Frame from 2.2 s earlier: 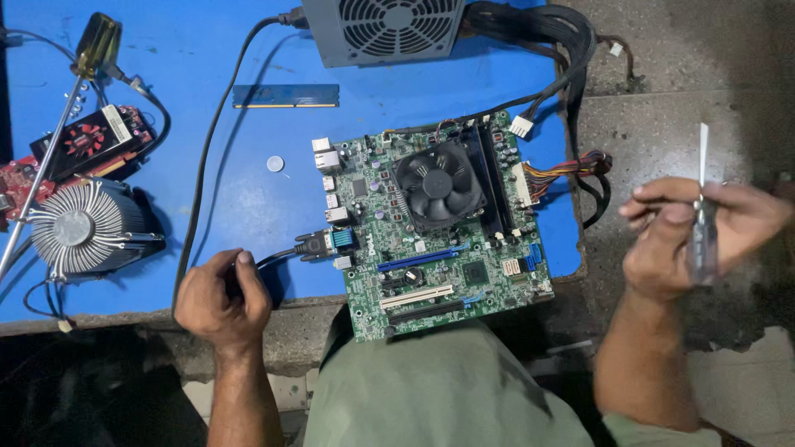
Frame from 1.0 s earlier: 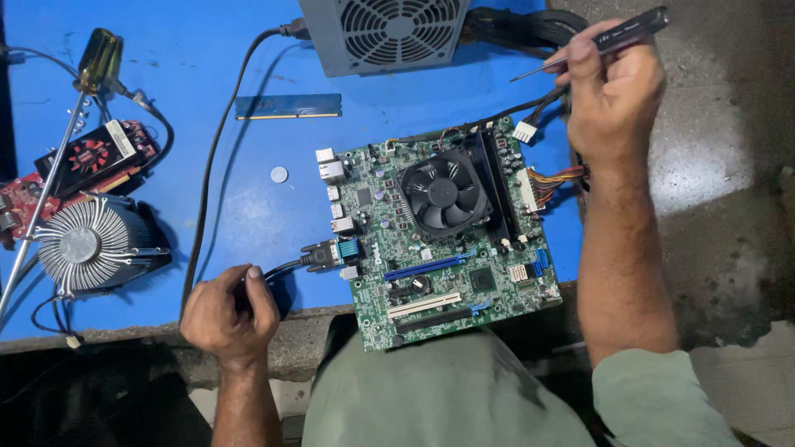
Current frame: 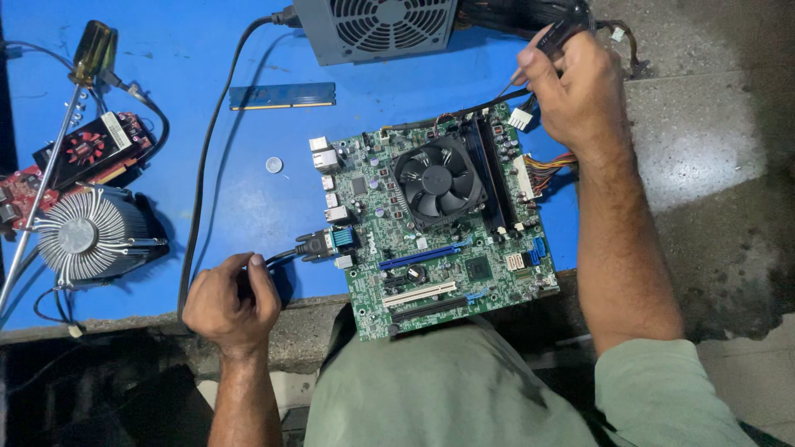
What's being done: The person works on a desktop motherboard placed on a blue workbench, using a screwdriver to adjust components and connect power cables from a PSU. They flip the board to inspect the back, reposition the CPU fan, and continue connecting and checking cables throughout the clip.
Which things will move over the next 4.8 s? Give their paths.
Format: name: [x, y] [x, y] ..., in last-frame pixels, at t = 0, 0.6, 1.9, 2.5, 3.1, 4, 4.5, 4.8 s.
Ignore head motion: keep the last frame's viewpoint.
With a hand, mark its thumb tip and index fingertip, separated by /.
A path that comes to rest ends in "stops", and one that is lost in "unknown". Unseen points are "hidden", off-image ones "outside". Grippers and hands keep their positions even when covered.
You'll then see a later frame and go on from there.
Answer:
dark-handled screwdriver: [543, 50] [538, 54] [641, 223] [627, 237] [624, 237] [624, 236] [618, 235] [616, 236]
right hand: [527, 54]/[534, 55] [520, 56]/[527, 58] [623, 223]/[648, 212] [590, 225]/[605, 226] [586, 225]/[600, 226] [588, 229]/[601, 231] stops

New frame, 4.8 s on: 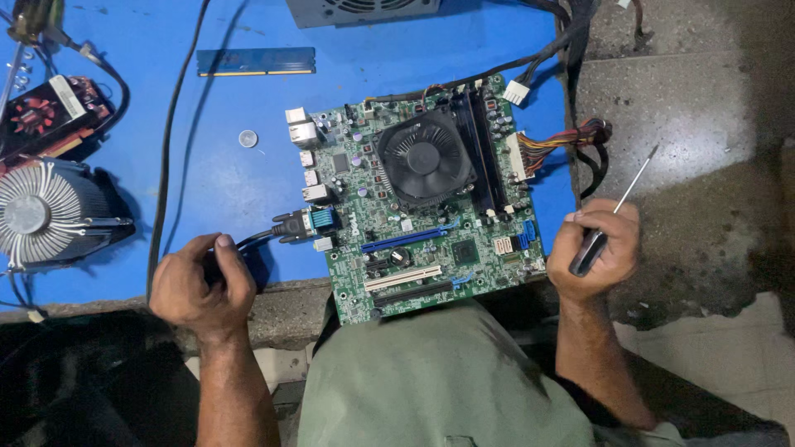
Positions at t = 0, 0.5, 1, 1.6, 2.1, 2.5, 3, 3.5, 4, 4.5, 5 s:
dark-handled screwdriver: [609, 220] [613, 217] [613, 215] [611, 214] [596, 216] [589, 213] [591, 220] [723, 154] [545, 1] [519, 21] [513, 26]
right hand: [576, 213]/[588, 214] [579, 210]/[593, 213] [579, 210]/[590, 212] [572, 213]/[589, 213] [553, 213]/[573, 210] [550, 216]/[565, 210] [566, 219]/[570, 210] [697, 158]/[694, 120] [526, 2]/[520, 25] [500, 18]/[506, 43] [488, 39]/[499, 46]

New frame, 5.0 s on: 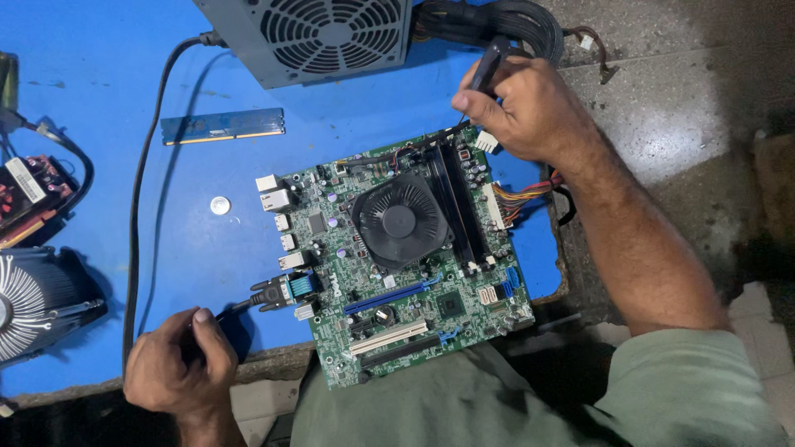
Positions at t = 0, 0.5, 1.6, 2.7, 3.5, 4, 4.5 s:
dark-handled screwdriver: [479, 84] [495, 87] [601, 273] [598, 276] [595, 278] [596, 277] [602, 269]
left hand: [198, 310]/[195, 319] [196, 312]/[195, 319] [195, 315]/[199, 321] [190, 318]/[192, 325] [194, 314]/[192, 323] [193, 312]/[192, 318] [103, 308]/[97, 319]
right hand: [455, 101]/[467, 101] [478, 96]/[470, 103] [590, 277]/[594, 255] [588, 279]/[589, 257] [584, 278]/[586, 258] [584, 276]/[585, 254] [595, 265]/[593, 247]

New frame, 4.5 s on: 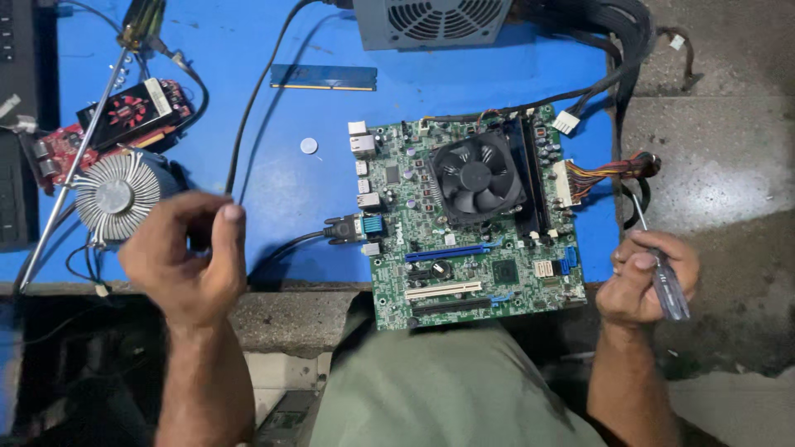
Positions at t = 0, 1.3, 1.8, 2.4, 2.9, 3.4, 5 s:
dark-handled screwdriver: [655, 257] [636, 259] [611, 252] [609, 250] [612, 252] [611, 252] [640, 270]
left hand: [229, 196]/[223, 205] [350, 17]/outside [352, 21]/outside [354, 17]/outside [354, 16]/outside [345, 15]/outside [328, 44]/outside
right hand: [648, 251]/[647, 237] [625, 249]/[631, 241] [588, 239]/[604, 242] [587, 237]/[598, 239] [592, 239]/[602, 238] [596, 239]/[602, 234] [633, 305]/[622, 249]

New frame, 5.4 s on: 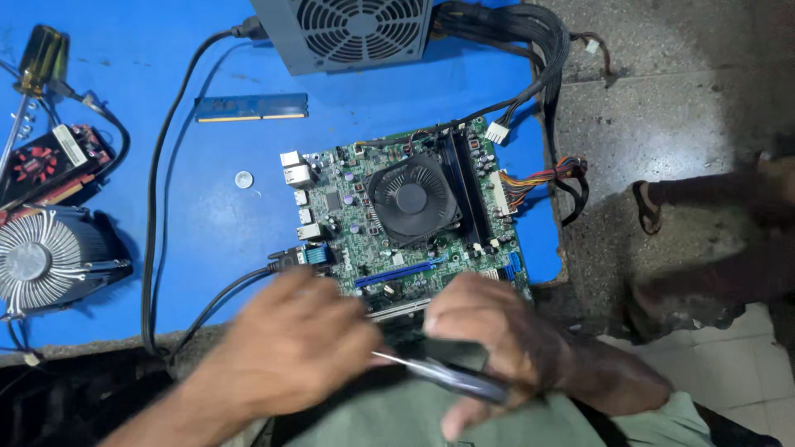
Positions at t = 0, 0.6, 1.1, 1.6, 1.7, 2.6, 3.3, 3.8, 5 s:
dark-handled screwdriver: [429, 370] [211, 231] hidden hidden hidden hidden hidden hidden hidden
blue RAM stick: [466, 189] [466, 189] [466, 189] [466, 189] [466, 189] [466, 169] [469, 170] [467, 172] [459, 175]
left hand: [368, 348]/[341, 331] [206, 238]/[169, 238] [455, 129]/[441, 110] [468, 129]/[442, 118] [469, 131]/[442, 114] [442, 120]/[417, 117] [435, 112]/[414, 115] stops
right hand: [452, 426]/[450, 324] [466, 299]/[483, 246] [471, 292]/[487, 254] [474, 291]/[490, 251] [474, 291]/[489, 250] [477, 213]/[492, 213] [484, 208]/[497, 209] [484, 213]/[499, 212] [477, 218]/[493, 218]

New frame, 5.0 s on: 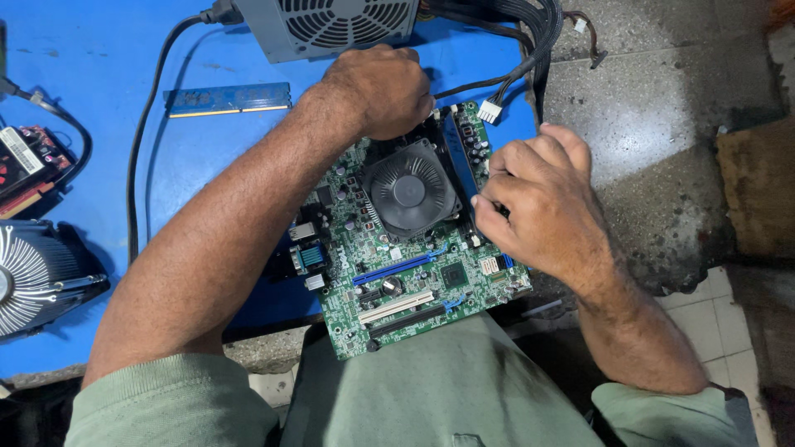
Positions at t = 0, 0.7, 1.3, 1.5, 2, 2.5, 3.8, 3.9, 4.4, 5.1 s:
blue RAM stick: [457, 161] [455, 163] [455, 160] [454, 160] [453, 165] [451, 169] [471, 182] stops
left hand: [428, 100]/[408, 102] [428, 101]/[410, 102] [429, 100]/[412, 103] [429, 101]/[413, 102] [428, 101]/[410, 102] [429, 101]/[413, 99] [443, 134]/[417, 121] [438, 136]/[422, 120] [429, 126]/[417, 113] [434, 124]/[421, 103]
right hand: [479, 204]/[495, 204] [471, 207]/[488, 207] [471, 207]/[487, 207] [470, 208]/[488, 208] [468, 191]/[478, 182] [453, 189]/[442, 133] [487, 235]/[457, 142] [485, 234]/[453, 136] [471, 194]/[458, 137] [466, 188]/[448, 138]

